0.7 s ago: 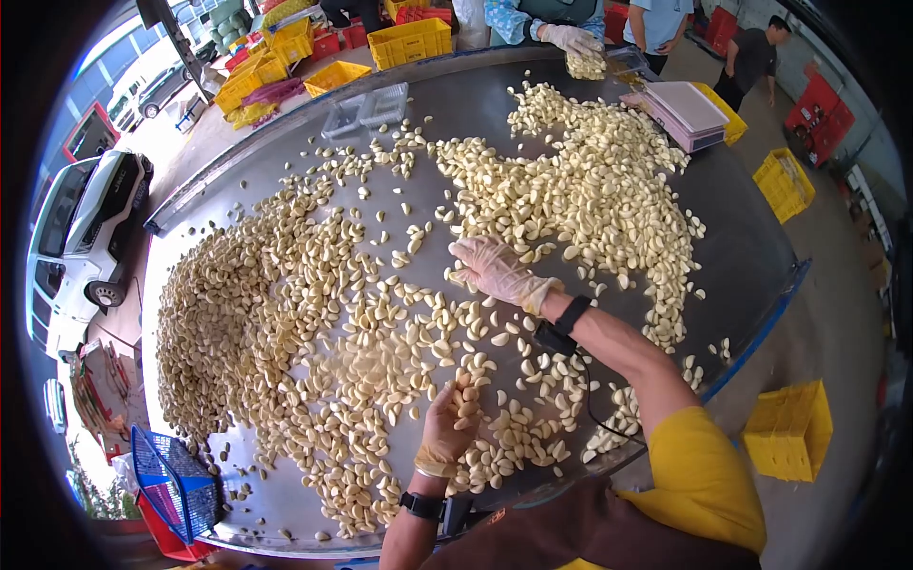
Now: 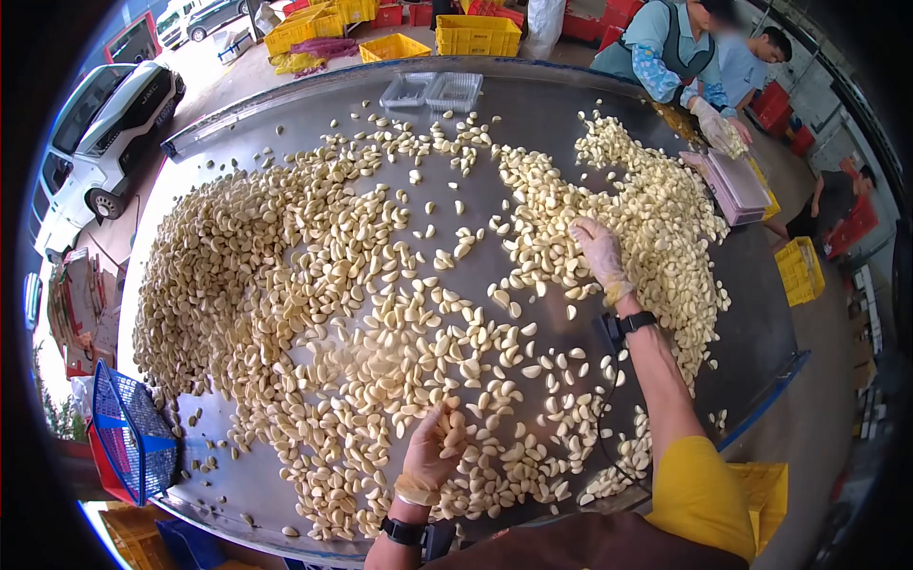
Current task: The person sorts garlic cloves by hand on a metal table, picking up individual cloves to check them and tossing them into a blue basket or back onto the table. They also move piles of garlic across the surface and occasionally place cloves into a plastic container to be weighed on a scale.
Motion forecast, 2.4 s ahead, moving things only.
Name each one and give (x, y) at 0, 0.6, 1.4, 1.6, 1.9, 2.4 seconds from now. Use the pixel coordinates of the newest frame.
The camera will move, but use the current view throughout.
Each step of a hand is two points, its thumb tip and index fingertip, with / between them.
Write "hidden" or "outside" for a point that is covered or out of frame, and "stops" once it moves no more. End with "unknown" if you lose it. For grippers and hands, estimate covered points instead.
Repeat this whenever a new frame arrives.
handful of peeled garlic cloves: (452, 426) (490, 455) (499, 442) (481, 433) (488, 441) (527, 459)
left hand: (435, 406)/(455, 404) (493, 423)/(503, 430) (489, 427)/(502, 429) (466, 414)/(478, 415) (469, 415)/(481, 430) (527, 444)/(540, 439)
right hand: (573, 230)/(575, 225) (506, 431)/(485, 409) (589, 299)/(590, 288) (540, 372)/(539, 354) (630, 360)/(628, 345) (581, 410)/(584, 400)

